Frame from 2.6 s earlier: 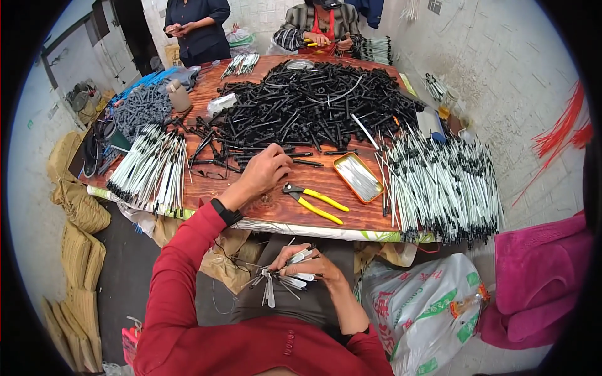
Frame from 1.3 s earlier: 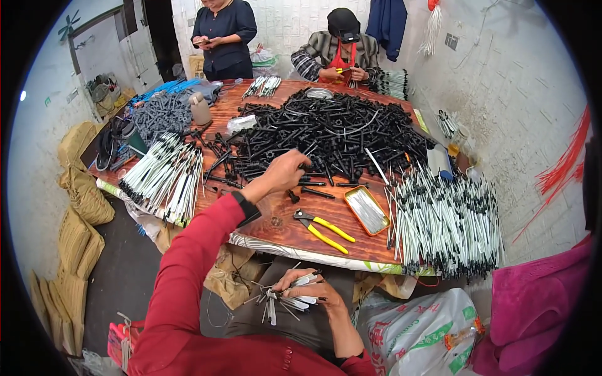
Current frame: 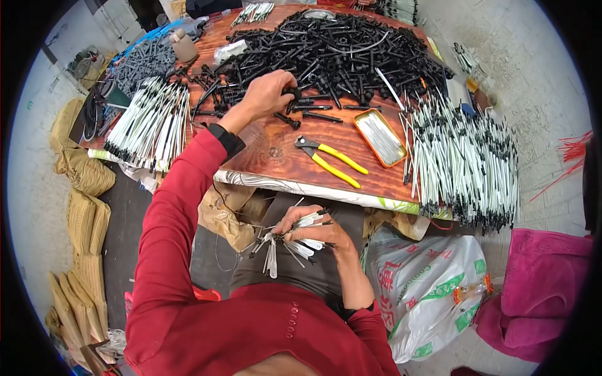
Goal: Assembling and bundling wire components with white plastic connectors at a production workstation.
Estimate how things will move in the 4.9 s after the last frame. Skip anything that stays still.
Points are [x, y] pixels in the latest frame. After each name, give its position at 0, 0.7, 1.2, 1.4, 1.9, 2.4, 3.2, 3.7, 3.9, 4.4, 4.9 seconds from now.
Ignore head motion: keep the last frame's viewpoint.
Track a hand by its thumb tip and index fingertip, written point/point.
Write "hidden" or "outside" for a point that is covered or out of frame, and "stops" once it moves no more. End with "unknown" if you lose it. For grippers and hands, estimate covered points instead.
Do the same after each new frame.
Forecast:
bundle of white ribs with black tips: [293, 239] [295, 241] [281, 234] [274, 235] [276, 230] [272, 230] [266, 234] [272, 231] [271, 229] [269, 230] [267, 226]
black plastic tube with notched head: hidden hidden [251, 186] [261, 201] [264, 218] [252, 198] [251, 203] [258, 210] [257, 210] [259, 215] [259, 203]
left hand: [292, 93]/[292, 83] [306, 108]/[310, 101] [250, 195]/[251, 184] [255, 206]/[260, 198] [258, 217]/[266, 206] [249, 204]/[257, 203] [248, 211]/[249, 216] [256, 220]/[267, 204] [256, 217]/[264, 205] [255, 223]/[256, 213] [258, 212]/[253, 203]
right hand: [289, 241]/[284, 233] [290, 243]/[283, 235] [280, 237]/[275, 229] [273, 237]/[270, 228] [274, 234]/[274, 224] [270, 232]/[270, 223] [264, 237]/[262, 229] [270, 231]/[270, 221] [269, 230]/[269, 220] [266, 230]/[268, 220] [263, 228]/[268, 216]

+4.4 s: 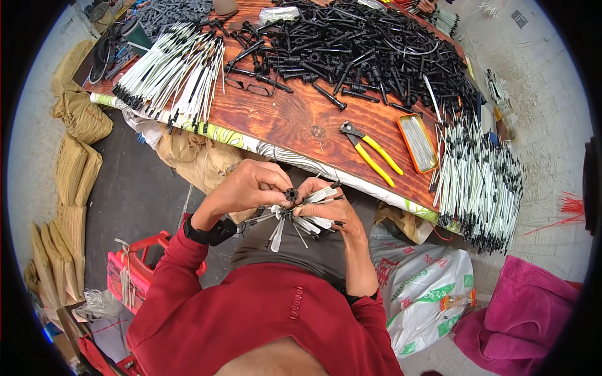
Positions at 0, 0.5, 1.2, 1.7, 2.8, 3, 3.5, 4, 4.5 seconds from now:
black plastic tube with notched head: [291, 195] [291, 182] [290, 199] [292, 196] [295, 196] [295, 197] [295, 197] [292, 201] [290, 202]
left hand: [285, 203]/[288, 193] [289, 191]/[285, 181] [284, 204]/[293, 194] [282, 198]/[288, 189] [285, 197]/[287, 190] [284, 199]/[287, 191] [282, 204]/[291, 194] [282, 209]/[288, 199] [275, 212]/[287, 199]

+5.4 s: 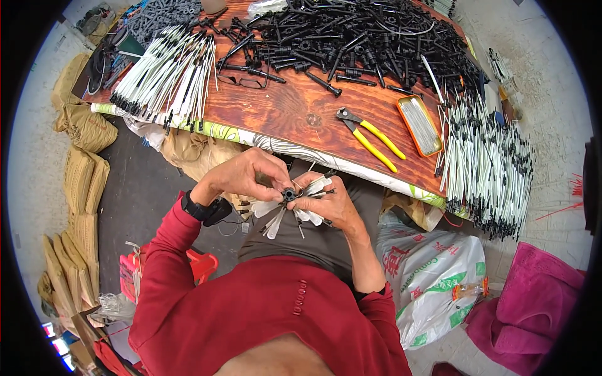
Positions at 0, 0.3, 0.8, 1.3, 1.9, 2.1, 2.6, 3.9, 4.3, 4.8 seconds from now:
bundle of white ribs with black tips: [293, 204] [295, 201] [292, 208] [289, 190] [287, 186] [284, 189] [283, 194] stops
black plastic tube with notched head: [289, 195] [293, 192] [288, 203] [287, 183] [287, 180] [283, 182] [283, 188] [288, 194] [286, 192] [285, 190]
left hand: [276, 201]/[288, 190] [281, 199]/[291, 190] [282, 205]/[291, 187] [271, 175]/[276, 146] [278, 192]/[273, 161] [282, 194]/[281, 177] [282, 201]/[283, 181] [286, 205]/[283, 189] stops
right hand: [289, 205]/[294, 194] [292, 204]/[296, 194] [291, 212]/[291, 197] [286, 196]/[291, 185] [281, 192]/[291, 184] [281, 195]/[290, 184] [289, 200]/[295, 186] [296, 198]/[301, 191] stops

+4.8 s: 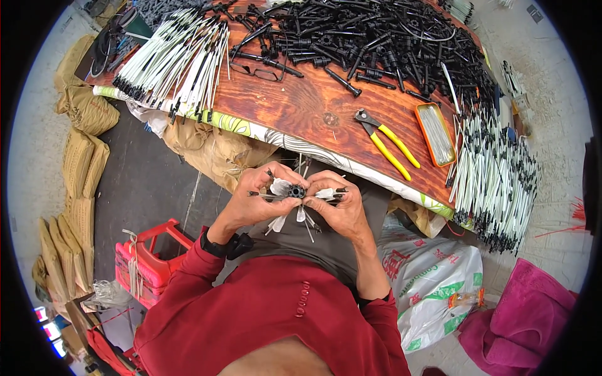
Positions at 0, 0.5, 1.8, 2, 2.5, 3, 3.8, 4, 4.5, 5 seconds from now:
bundle of white ribs with black tips: [297, 197] [297, 199] [303, 175] [304, 178] [307, 176] [308, 177] [303, 180] [303, 179] [302, 182] [302, 212]
black plastic tube with notched head: [296, 192] [296, 194] [306, 179] [304, 177] [308, 176] [312, 175] [304, 179] [305, 178] [301, 179] [299, 208]
left hand: [297, 207]/[293, 190] [296, 205]/[294, 189] [301, 179]/[285, 160] [295, 180]/[274, 168] [292, 182]/[284, 177] [285, 206]/[284, 192] [302, 190]/[285, 175] [306, 192]/[287, 172] [301, 193]/[299, 173] [299, 223]/[309, 207]
right hand: [304, 203]/[309, 197] [302, 204]/[306, 196] [302, 191]/[312, 182] [301, 186]/[313, 184] [304, 188]/[314, 184] [309, 186]/[321, 179] [303, 190]/[313, 186] [303, 190]/[314, 186] [306, 210]/[315, 192] [333, 242]/[314, 218]

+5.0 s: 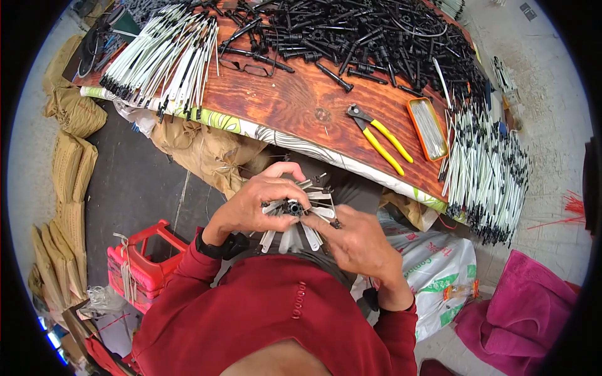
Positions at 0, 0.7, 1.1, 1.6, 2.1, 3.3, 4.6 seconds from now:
bundle of white ribs with black tips: [296, 211] [302, 204] [299, 205] [301, 203] [298, 199] [301, 196] [308, 199]
black plastic tube with notched head: [293, 207] [299, 200] [297, 203] [295, 200] [293, 197] [297, 193] [302, 197]
yellow-handled cutting pliers: [378, 136] [378, 136] [378, 136] [378, 136] [378, 136] [378, 136] [354, 211]
left hand: [293, 222]/[303, 206] [301, 214]/[307, 194] [299, 214]/[305, 197] [303, 214]/[306, 201] [302, 213]/[305, 198] [304, 205]/[306, 191] [310, 212]/[321, 192]
right hand: [328, 241]/[308, 217] [313, 210]/[318, 200] [314, 203]/[318, 206] [379, 164]/[385, 157] [377, 159]/[384, 150] [324, 200]/[321, 192] [351, 233]/[349, 225]

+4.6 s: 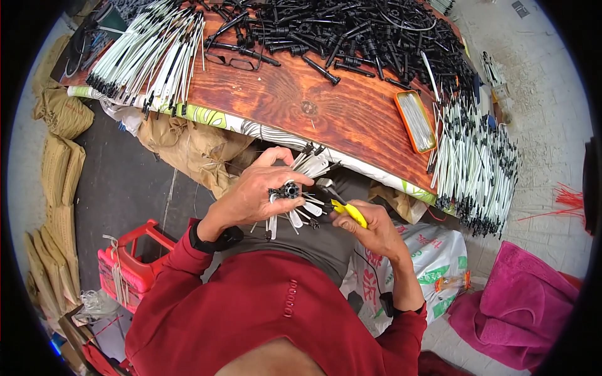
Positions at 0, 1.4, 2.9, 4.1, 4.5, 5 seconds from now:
bundle of white ribs with black tips: [295, 192] [302, 200] [290, 204] [285, 192] [288, 188] [290, 189]
yellow-handled cutting pliers: [342, 203] [345, 195] [333, 211] [331, 210] [329, 218] [330, 223]
left hand: [298, 205]/[309, 184] [298, 213]/[307, 190] [292, 216]/[306, 199] [285, 212]/[301, 191] [288, 210]/[302, 187] [290, 209]/[302, 187]
right hand: [340, 225]/[338, 216] [366, 200]/[364, 185] [353, 230]/[334, 213] [335, 229]/[342, 200] [337, 235]/[336, 229] [343, 245]/[335, 234]

